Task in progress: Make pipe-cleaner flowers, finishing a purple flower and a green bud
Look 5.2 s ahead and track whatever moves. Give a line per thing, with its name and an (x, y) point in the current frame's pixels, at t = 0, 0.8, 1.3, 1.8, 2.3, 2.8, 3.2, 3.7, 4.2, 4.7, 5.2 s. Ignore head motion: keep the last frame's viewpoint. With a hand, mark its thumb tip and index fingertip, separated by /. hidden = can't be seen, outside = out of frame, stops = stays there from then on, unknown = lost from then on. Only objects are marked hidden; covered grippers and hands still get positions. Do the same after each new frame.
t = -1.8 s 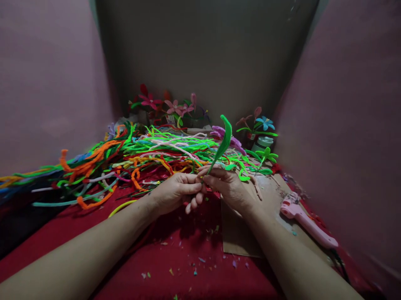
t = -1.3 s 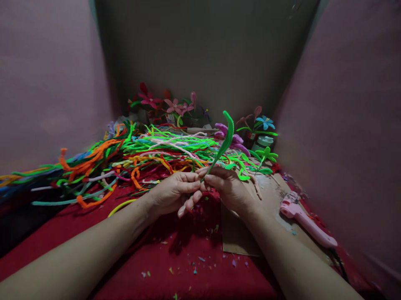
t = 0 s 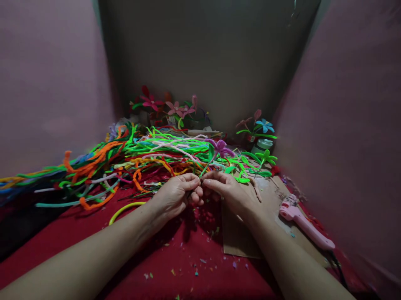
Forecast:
purple pipe-cleaner flower with green leaf: (218, 148) (212, 164) (214, 166) (214, 167) (214, 166) (214, 166) stops
red and yellow handled scissors: (128, 210) (128, 210) (141, 226) (157, 245) (179, 225) (185, 222) (187, 221) (184, 219) (152, 189) (133, 198) (133, 198)
left hand: (200, 181)/(199, 184) (177, 183)/(174, 187) unknown

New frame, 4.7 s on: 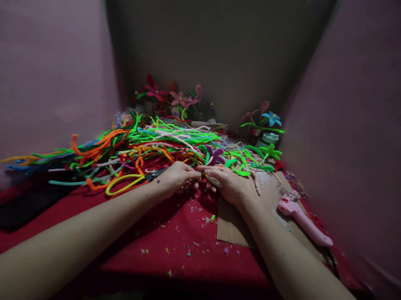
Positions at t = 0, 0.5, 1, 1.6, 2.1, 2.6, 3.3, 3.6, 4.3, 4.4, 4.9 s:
purple pipe-cleaner flower with green leaf: (215, 156) (216, 156) (216, 157) (215, 157) (214, 157) (210, 155) (213, 159) (214, 159) (216, 158) (217, 159) (220, 141)
yellow tape roll with white core: (214, 180) (213, 181) (213, 182) (211, 182) (209, 175) (222, 174) (234, 187) stops
thin dark stem wire: hidden hidden hidden hidden hidden hidden hidden hidden (227, 142) (221, 152) hidden
left hand: (203, 175)/(198, 184) (196, 176)/(200, 180) (197, 170)/(197, 176) (205, 175)/(201, 181) (199, 180)/(193, 186) (207, 184)/(199, 189) (197, 175)/(191, 184) (193, 173)/(192, 182) (198, 188)/(191, 191) (196, 185)/(191, 190) (200, 178)/(200, 185)
right hand: (206, 174)/(196, 169) (204, 174)/(196, 170) (206, 175)/(197, 163) (201, 177)/(195, 165) (200, 177)/(196, 165) (211, 168)/(208, 162) (249, 144)/(250, 139) (227, 113)/(232, 110) (234, 146)/(227, 144) (231, 156)/(222, 154) (197, 174)/(201, 175)

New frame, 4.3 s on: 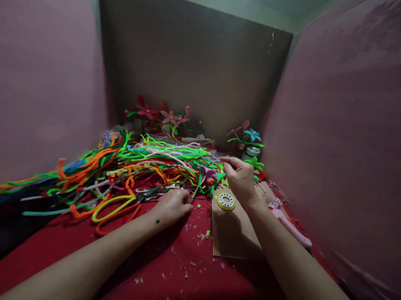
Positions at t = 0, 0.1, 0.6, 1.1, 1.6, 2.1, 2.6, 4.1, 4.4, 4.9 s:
purple pipe-cleaner flower with green leaf: (208, 174) (210, 174) (211, 159) (215, 159) (214, 168) (213, 169) (208, 174) (191, 161) (183, 166) (181, 169)
thin dark stem wire: (217, 159) (213, 169) hidden hidden hidden hidden hidden hidden hidden hidden
left hand: (192, 205)/(185, 208) (191, 202)/(186, 208) (195, 195)/(194, 202) (197, 196)/(200, 200) (203, 200)/(201, 199) (202, 196)/(199, 204) (203, 201)/(196, 212) (199, 190)/(192, 195) (199, 195)/(192, 199) (185, 178)/(187, 187)
right hand: (224, 163)/(217, 161) (222, 172)/(214, 170) (192, 191)/(196, 192) (195, 193)/(198, 194) (198, 191)/(198, 195) (202, 186)/(207, 188) (199, 193)/(201, 180) (192, 200)/(193, 190) (191, 198)/(190, 200) (191, 200)/(193, 201)

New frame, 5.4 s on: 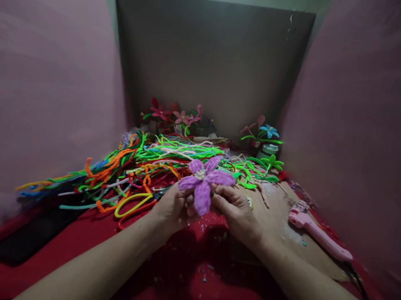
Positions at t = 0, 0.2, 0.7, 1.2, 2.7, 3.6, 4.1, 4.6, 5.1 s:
purple pipe-cleaner flower with green leaf: (204, 179) (217, 165) (214, 166) (223, 159) (224, 160) (229, 157) (229, 155) (229, 156) (224, 151)
left hand: (203, 183)/(202, 190) (192, 168)/(190, 168) (201, 182)/(199, 184) (193, 182)/(196, 176) (222, 208)/(217, 220) (219, 203)/(220, 202) (218, 202)/(213, 211) (218, 204)/(216, 209) (220, 197)/(217, 200)
right hand: (211, 196)/(212, 203) (218, 187)/(221, 198) (216, 188)/(218, 196) (223, 182)/(227, 189) (222, 182)/(223, 192) (226, 178)/(224, 187) (217, 186)/(213, 186) (216, 188)/(212, 190) (223, 182)/(216, 183)

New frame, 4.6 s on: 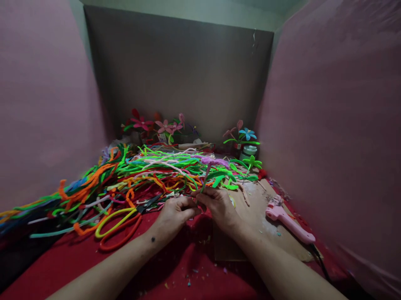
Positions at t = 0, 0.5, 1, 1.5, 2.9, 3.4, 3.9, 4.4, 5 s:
purple pipe-cleaner flower with green leaf: (210, 163) (205, 158) (234, 136) (238, 147) (232, 155) stops
green pipe-cleaner bud: hidden hidden hidden hidden (233, 187) (233, 187) (233, 187) (233, 170) (237, 161)
left hand: (200, 211)/(199, 216) (201, 204)/(199, 207) (225, 172)/(222, 174) (241, 172)/(233, 174) (195, 202)/(197, 192) (182, 193)/(185, 192) (183, 197)/(187, 198) (185, 198)/(188, 199) (189, 196)/(189, 198)
right hand: (197, 196)/(193, 198) (202, 190)/(197, 191) (193, 213)/(210, 225) (196, 211)/(212, 220) (193, 208)/(208, 221) (211, 185)/(212, 199) (230, 175)/(231, 172) (234, 170)/(234, 176) (237, 166)/(233, 164)

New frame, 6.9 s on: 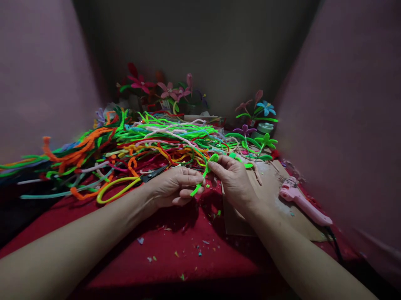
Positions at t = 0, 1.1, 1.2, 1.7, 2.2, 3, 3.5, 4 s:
green pipe-cleaner bud: (209, 167) (202, 171) (204, 172) (205, 174) (197, 160) (189, 154) stops
pink hot glue gun: (301, 201) (301, 201) (300, 193) (305, 189) hidden (204, 155) stops
left hand: (205, 179)/(200, 187) (207, 176)/(196, 182) (209, 178)/(198, 185) (210, 181)/(198, 187) (200, 165)/(195, 172) (192, 161)/(187, 165) stops
right hand: (208, 162)/(212, 168) (287, 187)/(281, 173) (301, 197)/(300, 182) (299, 197)/(296, 187) (254, 145)/(254, 140) (217, 170)/(219, 170) (218, 171)/(220, 171) (219, 170)/(220, 173)

